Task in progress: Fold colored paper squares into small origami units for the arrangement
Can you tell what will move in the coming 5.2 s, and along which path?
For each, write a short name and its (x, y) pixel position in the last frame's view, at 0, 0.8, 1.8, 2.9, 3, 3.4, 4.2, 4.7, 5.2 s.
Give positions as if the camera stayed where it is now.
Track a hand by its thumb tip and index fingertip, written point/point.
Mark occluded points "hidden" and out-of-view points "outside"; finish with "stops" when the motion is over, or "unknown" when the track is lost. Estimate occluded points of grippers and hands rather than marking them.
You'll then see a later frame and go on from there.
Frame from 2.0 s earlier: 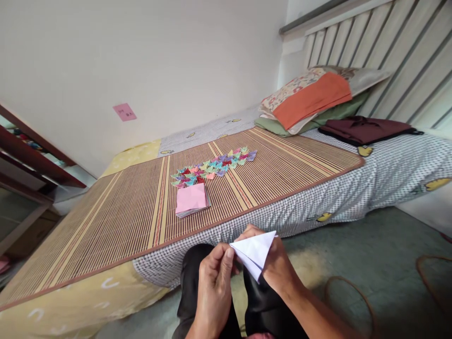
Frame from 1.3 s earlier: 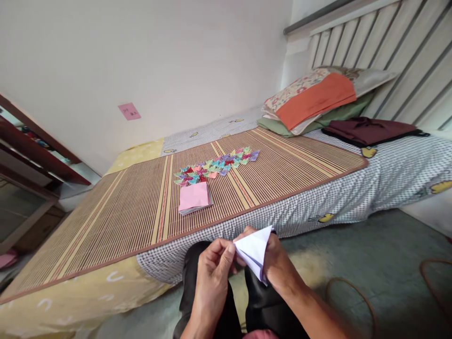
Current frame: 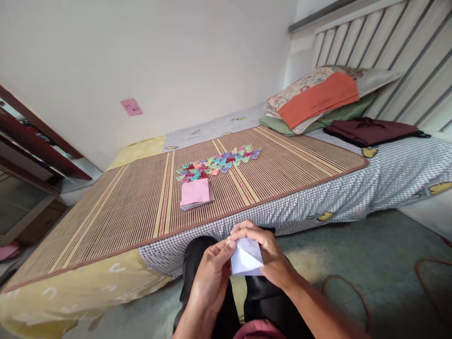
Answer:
lavender folded origami paper: (246, 257) (233, 244) (223, 241) (221, 246) (222, 247) (221, 247) (226, 254) (234, 235) (231, 236)
left hand: (241, 241)/(245, 252) (232, 237)/(230, 239) (227, 240)/(228, 237) (216, 233)/(217, 231) (217, 234)/(218, 231) (222, 236)/(221, 236) (234, 243)/(234, 243) (232, 251)/(230, 245) (229, 244)/(230, 258)
right hand: (237, 246)/(228, 244) (236, 236)/(250, 253) (232, 246)/(246, 260) (231, 252)/(230, 236) (232, 250)/(230, 241) (234, 249)/(230, 242) (231, 240)/(236, 250) (239, 228)/(242, 237) (236, 235)/(235, 247)

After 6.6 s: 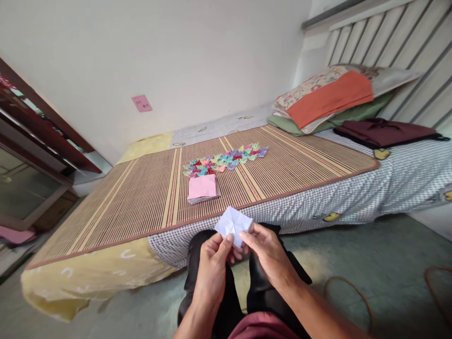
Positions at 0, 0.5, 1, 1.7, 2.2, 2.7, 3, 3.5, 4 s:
left hand: (237, 231)/(240, 246) (237, 231)/(238, 240) (237, 232)/(236, 238) (239, 230)/(239, 241) (241, 231)/(245, 246) (226, 224)/(223, 233) (230, 226)/(225, 239) (233, 227)/(225, 236) (236, 230)/(224, 225)
right hand: (238, 230)/(242, 242) (242, 227)/(242, 245) (256, 213)/(250, 221) (244, 225)/(248, 244) (242, 229)/(251, 244) (242, 234)/(252, 245) (242, 233)/(250, 244) (243, 231)/(250, 240) (242, 231)/(250, 238)

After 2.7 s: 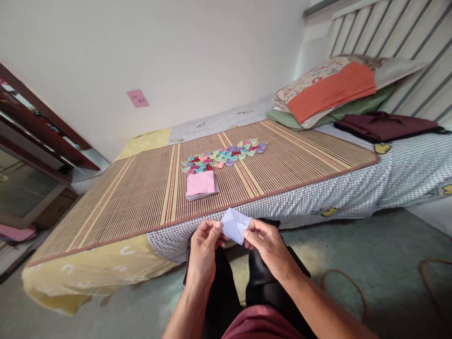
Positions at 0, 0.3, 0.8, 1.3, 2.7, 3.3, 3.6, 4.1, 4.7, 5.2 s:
lavender folded origami paper: (236, 225) (235, 225) (236, 222) (235, 222) (227, 223) (230, 222) (228, 224) (228, 227) (232, 229) (234, 231)
left hand: (224, 221)/(221, 229) (228, 223)/(223, 235) (230, 224)/(223, 232) (234, 227)/(222, 222) (234, 224)/(231, 228) (236, 226)/(234, 234) (237, 226)/(234, 231) (234, 225)/(229, 223) (231, 224)/(227, 233) (222, 222)/(218, 236)

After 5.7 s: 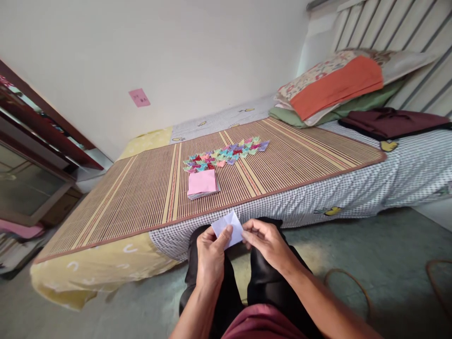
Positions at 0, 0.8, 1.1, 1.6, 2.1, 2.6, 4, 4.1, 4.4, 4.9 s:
lavender folded origami paper: (228, 229) (221, 224) (228, 228) (233, 229) (238, 233) (242, 225) (241, 223) (240, 225) (235, 228) (233, 232)
left hand: (234, 225)/(233, 229) (228, 220)/(225, 221) (234, 223)/(232, 224) (240, 225)/(238, 225) (231, 220)/(226, 236) (244, 228)/(239, 244) (239, 227)/(236, 218) (236, 225)/(234, 217) (233, 225)/(232, 218) (231, 225)/(231, 220)
right hand: (239, 231)/(242, 238) (246, 218)/(243, 236) (235, 227)/(248, 242) (239, 223)/(248, 238) (243, 224)/(249, 239) (249, 218)/(253, 232) (247, 221)/(251, 234) (244, 223)/(249, 236) (240, 226)/(246, 240) (249, 230)/(240, 219)

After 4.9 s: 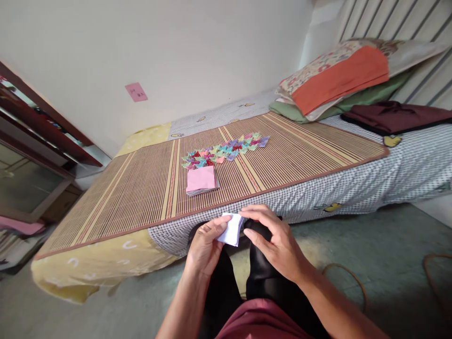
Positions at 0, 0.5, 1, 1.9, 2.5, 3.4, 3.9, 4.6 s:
lavender folded origami paper: (232, 229) (235, 234) (235, 237) (241, 245) (242, 246) (242, 247) (245, 250) (246, 250)
left hand: (230, 223)/(230, 217) (234, 223)/(236, 223) (234, 224)/(238, 226) (236, 221)/(242, 242) (244, 229)/(240, 248) (243, 228)/(240, 246) (247, 233)/(243, 253) (251, 237)/(246, 254)
right hand: (248, 227)/(239, 216) (247, 232)/(235, 231) (245, 240)/(236, 240) (248, 229)/(254, 241) (248, 229)/(253, 238) (250, 231)/(251, 238) (251, 231)/(254, 240) (247, 233)/(249, 238)

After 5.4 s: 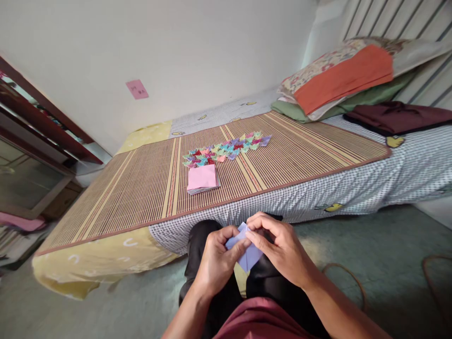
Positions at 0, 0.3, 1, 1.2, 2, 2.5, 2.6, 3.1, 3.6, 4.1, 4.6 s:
left hand: (254, 238)/(241, 252) (255, 237)/(242, 250) (256, 237)/(241, 245) (254, 235)/(238, 241) (248, 230)/(236, 241) (245, 229)/(237, 232) (246, 229)/(239, 230) (247, 230)/(241, 224) (255, 238)/(245, 249) (243, 227)/(237, 239) (243, 229)/(239, 241)
right hand: (249, 230)/(249, 238) (248, 230)/(253, 240) (249, 228)/(252, 239) (250, 229)/(253, 239) (249, 227)/(253, 238) (249, 224)/(251, 234) (250, 224)/(252, 234) (249, 223)/(249, 236) (247, 227)/(249, 239) (240, 232)/(253, 239) (248, 224)/(262, 242)

